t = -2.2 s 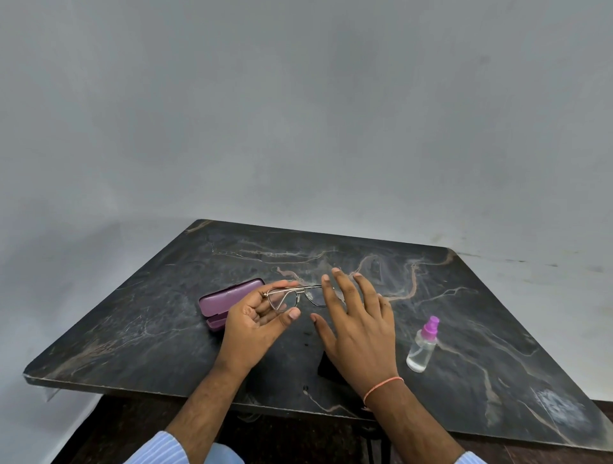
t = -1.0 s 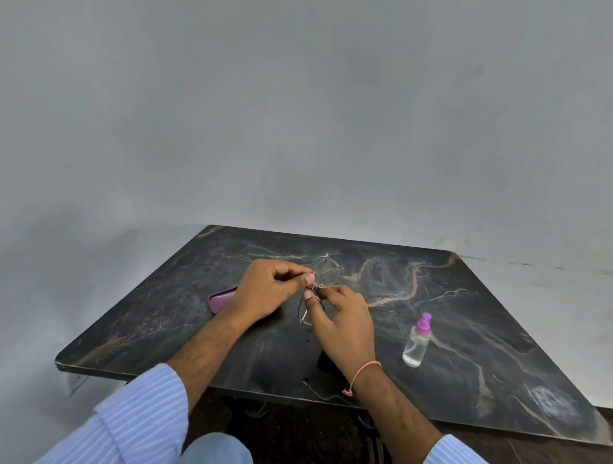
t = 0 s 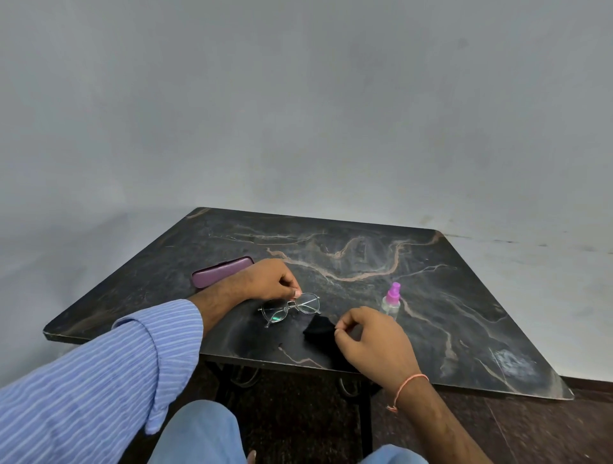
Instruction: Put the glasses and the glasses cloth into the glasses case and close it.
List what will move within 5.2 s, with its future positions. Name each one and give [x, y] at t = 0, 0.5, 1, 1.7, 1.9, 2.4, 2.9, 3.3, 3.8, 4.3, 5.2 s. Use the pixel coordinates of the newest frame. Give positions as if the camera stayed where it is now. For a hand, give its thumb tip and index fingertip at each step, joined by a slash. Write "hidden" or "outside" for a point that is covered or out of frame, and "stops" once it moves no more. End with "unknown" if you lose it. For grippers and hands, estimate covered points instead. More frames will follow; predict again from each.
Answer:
black glasses cloth: [328, 338] [334, 310] [292, 286] [216, 248] [214, 250] [219, 261] [229, 276] [224, 276] [219, 278] [270, 294] [270, 294]
purple glasses case: [222, 276] [222, 276] [222, 276] [222, 276] [222, 276] [222, 276] [218, 271] [215, 269] [214, 270] [232, 274] [248, 276]
left hand: [298, 294]/[297, 295] [300, 283]/[302, 278] [288, 273]/[288, 276] [216, 241]/[225, 238] [213, 249]/[215, 248] [209, 266]/[212, 258] [213, 287]/[220, 279] [221, 290]/[224, 290] [211, 299]/[217, 291] [224, 305]/[219, 298] [240, 308]/[227, 255]
right hand: [340, 331]/[342, 335] [351, 294]/[348, 293] [318, 269]/[316, 268] [233, 243]/[228, 240] [236, 246]/[235, 244] [247, 258]/[245, 253] [260, 268]/[247, 267] [266, 268]/[246, 267] [258, 287]/[255, 289] [273, 290]/[277, 291] [294, 309]/[295, 305]

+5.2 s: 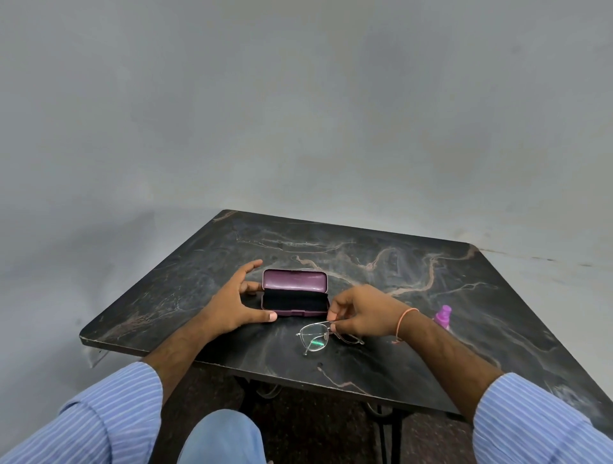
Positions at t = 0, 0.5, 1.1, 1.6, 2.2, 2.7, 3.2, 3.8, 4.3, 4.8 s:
metal-framed glasses: [330, 333] [329, 301] [317, 309] [317, 309] [316, 309] [310, 310] [312, 311] [321, 309] hidden hidden
purple glasses case: [295, 294] [317, 301] [316, 302] [316, 302] [316, 306] [318, 297] [318, 298] [321, 305] [320, 312] [320, 314]
left hand: [276, 322]/[262, 265] [300, 328]/[293, 269] [299, 330]/[294, 270] [300, 329]/[294, 270] [298, 330]/[297, 288] [298, 327]/[297, 276] [303, 327]/[297, 275] [299, 329]/[298, 280] [298, 327]/[299, 300] [295, 321]/[297, 303]
right hand: [333, 326]/[333, 321] [337, 298]/[341, 294] [321, 304]/[320, 298] [323, 303]/[317, 294] [331, 296]/[328, 283] [291, 324]/[285, 305] [299, 324]/[293, 308] [344, 286]/[341, 271] [339, 313]/[344, 307] [339, 318]/[339, 301]

